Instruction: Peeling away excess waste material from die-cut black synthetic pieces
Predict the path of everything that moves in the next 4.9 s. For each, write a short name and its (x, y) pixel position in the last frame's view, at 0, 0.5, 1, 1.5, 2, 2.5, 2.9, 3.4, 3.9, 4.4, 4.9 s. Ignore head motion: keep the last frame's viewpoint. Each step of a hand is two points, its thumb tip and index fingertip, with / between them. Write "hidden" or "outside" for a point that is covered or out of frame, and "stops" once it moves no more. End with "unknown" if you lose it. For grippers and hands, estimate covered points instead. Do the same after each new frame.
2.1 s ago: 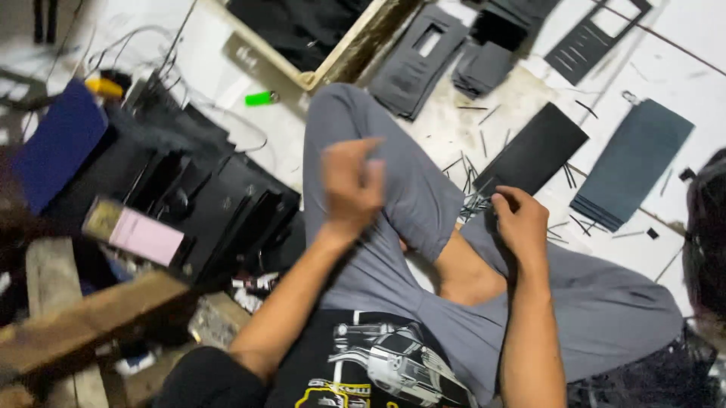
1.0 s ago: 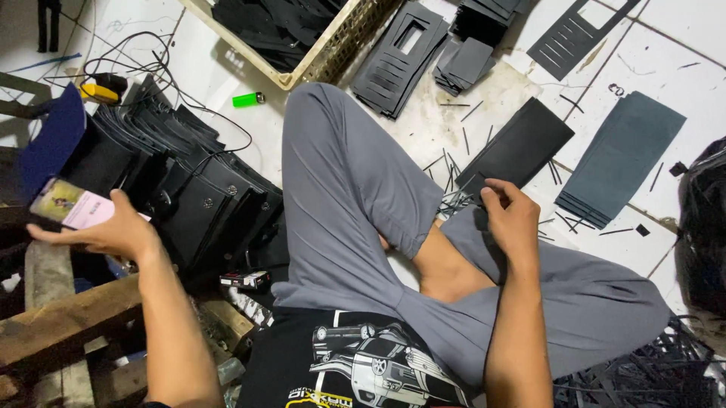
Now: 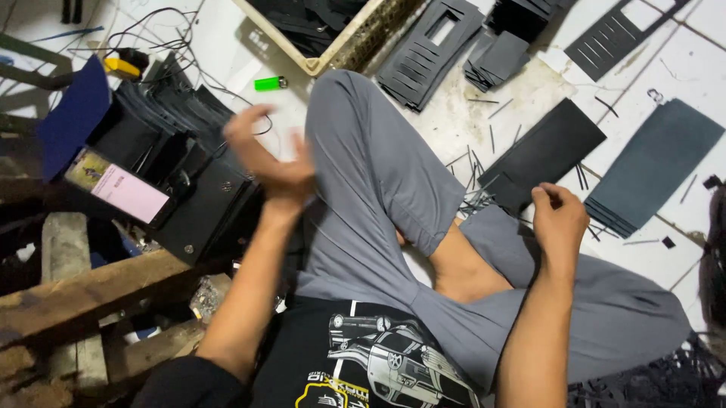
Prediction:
black die-cut slotted wallet panel: (542, 153) (567, 169) (565, 172) (575, 167) (567, 181) (553, 184) (538, 181) (528, 191) (515, 203) (533, 192) (522, 217)
small black rectangular cutout: hidden hidden hidden hidden hidden hidden hidden (644, 198) (540, 72) (525, 67) (525, 67)
left hand: (299, 125)/(268, 104) (535, 156)/(539, 139) (533, 161)/(539, 155) (543, 152)/(537, 156) (555, 146)/(558, 144) (557, 142)/(551, 157) (553, 152)/(544, 158) (553, 150)/(545, 153) (535, 161)/(529, 154) (562, 156)/(553, 167) (561, 192)/(544, 195)
right hand: (537, 191)/(542, 187) (581, 196)/(589, 192) (577, 191)/(591, 185) (597, 184)/(590, 177) (609, 215)/(578, 209) (569, 172)/(592, 159) (538, 178)/(587, 151) (662, 203)/(669, 204) (562, 70)/(578, 54) (581, 174)/(577, 170) (569, 193)/(560, 190)

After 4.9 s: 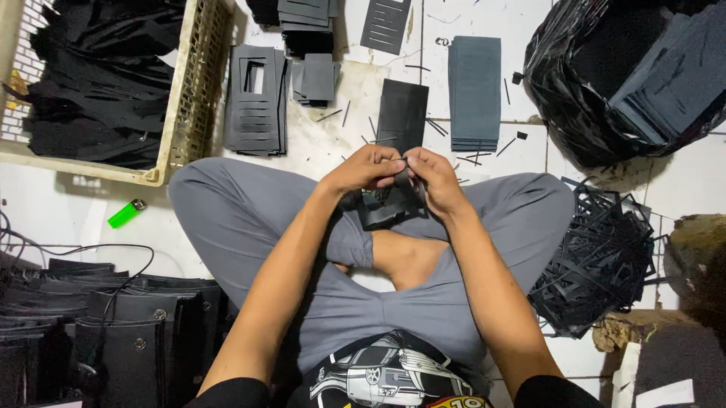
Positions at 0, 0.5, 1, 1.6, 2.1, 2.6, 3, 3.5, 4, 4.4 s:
black die-cut slotted wallet panel: (392, 198) (396, 172) (394, 186) (388, 182) (419, 164) (381, 146) (345, 116) (405, 144) (403, 143) (389, 168)
thin black waste border: hidden hidden hidden hidden (395, 131) (404, 182) (403, 163) (396, 200) stops
left hand: (400, 165)/(392, 174) (382, 131)/(386, 137) (404, 160)/(398, 155) (374, 123)/(394, 127) (394, 149)/(407, 138) (378, 130)/(379, 137) (330, 106)/(335, 104) (385, 141)/(389, 141) (381, 143)/(386, 145) (398, 152)/(392, 155)
right hand: (410, 158)/(405, 159) (417, 151)/(412, 146) (438, 135)/(423, 148) (413, 154)/(398, 137) (474, 132)/(465, 136) (393, 166)/(393, 184) (387, 200)/(375, 195) (421, 149)/(416, 143) (409, 157)/(413, 135) (396, 162)/(401, 138)

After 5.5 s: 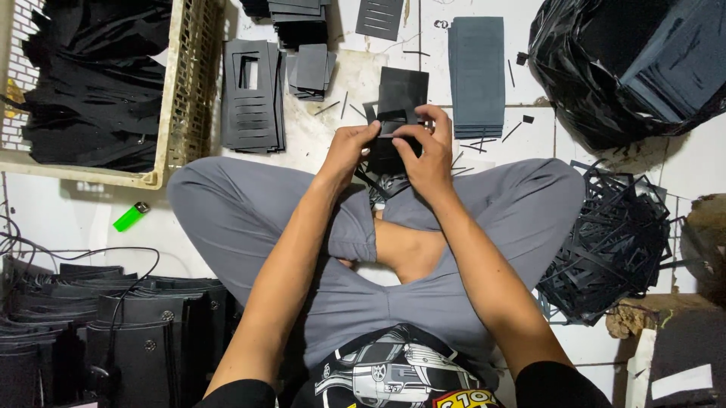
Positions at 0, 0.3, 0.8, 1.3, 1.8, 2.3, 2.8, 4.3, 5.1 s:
left hand: (376, 125)/(381, 135) (367, 123)/(373, 134) (390, 134)/(386, 130) (379, 129)/(381, 140) (378, 128)/(383, 135) (369, 123)/(375, 138) (396, 141)/(389, 140) (382, 128)/(383, 137) (385, 127)/(384, 132)
right hand: (392, 139)/(394, 133) (439, 122)/(440, 118) (397, 139)/(401, 144) (380, 152)/(383, 149) (391, 140)/(422, 103) (415, 125)/(415, 124) (418, 125)/(416, 124) (382, 151)/(383, 150) (385, 145)/(386, 145)

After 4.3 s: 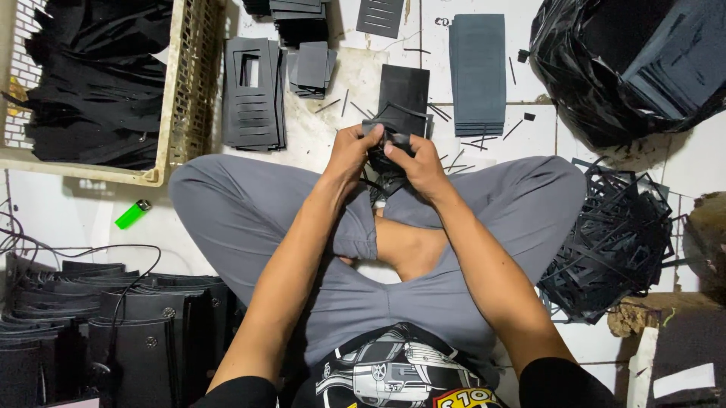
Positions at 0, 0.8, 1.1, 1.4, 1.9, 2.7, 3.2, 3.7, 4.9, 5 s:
black die-cut slotted wallet panel: (388, 151) (384, 145) (386, 145) (383, 144) (382, 137) (380, 139) (380, 132) (393, 132) (383, 127) (385, 130)
left hand: (383, 127)/(384, 136) (386, 126)/(384, 130) (381, 123)/(382, 128) (392, 124)/(387, 132) (367, 112)/(370, 120) (377, 124)/(380, 132) (374, 120)/(376, 120) (385, 138)/(384, 124) (383, 124)/(383, 129) (385, 128)/(384, 131)
right hand: (383, 150)/(384, 149) (386, 144)/(386, 143) (395, 140)/(397, 133) (394, 134)/(395, 130) (418, 127)/(414, 123) (381, 150)/(383, 147) (386, 137)/(389, 127) (438, 119)/(438, 118) (388, 142)/(389, 144) (399, 136)/(397, 133)

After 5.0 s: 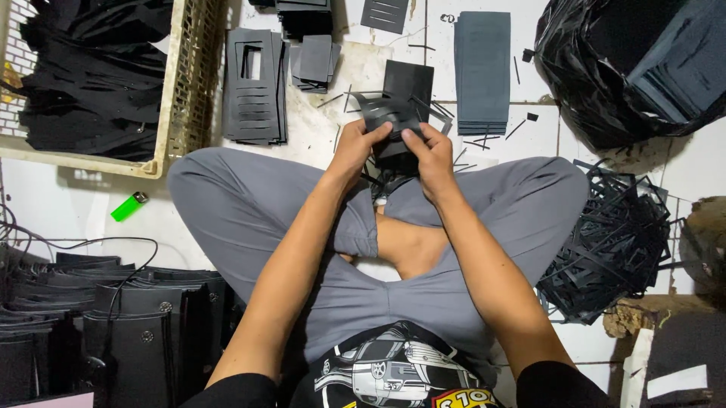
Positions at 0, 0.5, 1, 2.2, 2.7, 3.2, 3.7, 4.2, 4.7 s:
black die-cut slotted wallet panel: (390, 127) (385, 123) (386, 121) (387, 122) (384, 121) (382, 123) (382, 115) (402, 109) (393, 110)
left hand: (390, 125)/(388, 128) (383, 119)/(383, 128) (382, 120)/(380, 125) (403, 129)/(394, 134) (398, 130)/(390, 133) (389, 120)/(386, 131) (386, 114)/(385, 126) (389, 140)/(387, 116) (370, 126)/(370, 117)
right hand: (404, 133)/(402, 130) (391, 140)/(392, 127) (436, 127)/(440, 123) (403, 137)/(401, 142) (399, 140)/(398, 143) (393, 140)/(390, 137) (393, 134)/(391, 128) (393, 137)/(393, 131) (438, 120)/(434, 116)

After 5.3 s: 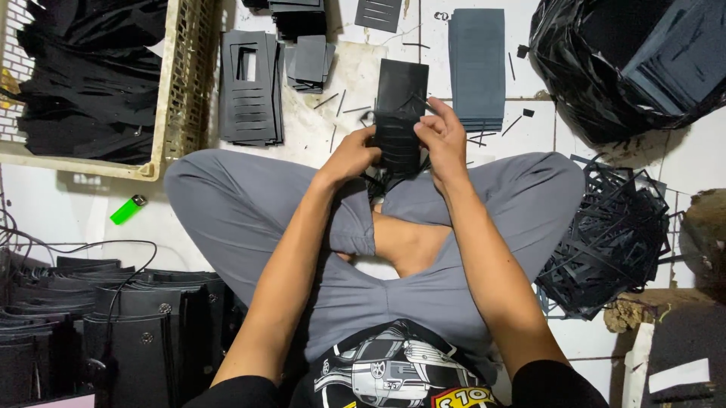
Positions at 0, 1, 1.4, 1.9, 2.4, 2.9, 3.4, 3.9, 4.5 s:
black die-cut slotted wallet panel: (398, 138) (237, 87) (234, 91) (245, 94) stops
black die-cut slotted wallet panel: (403, 88) (403, 88) (403, 88) (388, 112) (404, 107) (387, 115) (382, 116) (370, 113) (382, 135)
pair of small black cutouts: hidden hidden hidden hidden hidden (394, 97) (404, 102) (414, 96) (424, 103)
left hand: (379, 156)/(389, 136) (208, 103)/(196, 74) (238, 115)/(234, 104) (369, 145)/(365, 129) (377, 168)/(376, 161) (364, 142)/(369, 140) (365, 140)/(370, 139) (361, 125)/(367, 119) (390, 150)/(386, 131)
right hand: (418, 127)/(432, 100) (273, 107)/(270, 65) (372, 113)/(369, 96) (404, 153)/(415, 136) (382, 112)/(396, 80) (383, 106)/(394, 77) (400, 108)/(407, 100) (417, 95)/(428, 74) (438, 104)/(442, 94)

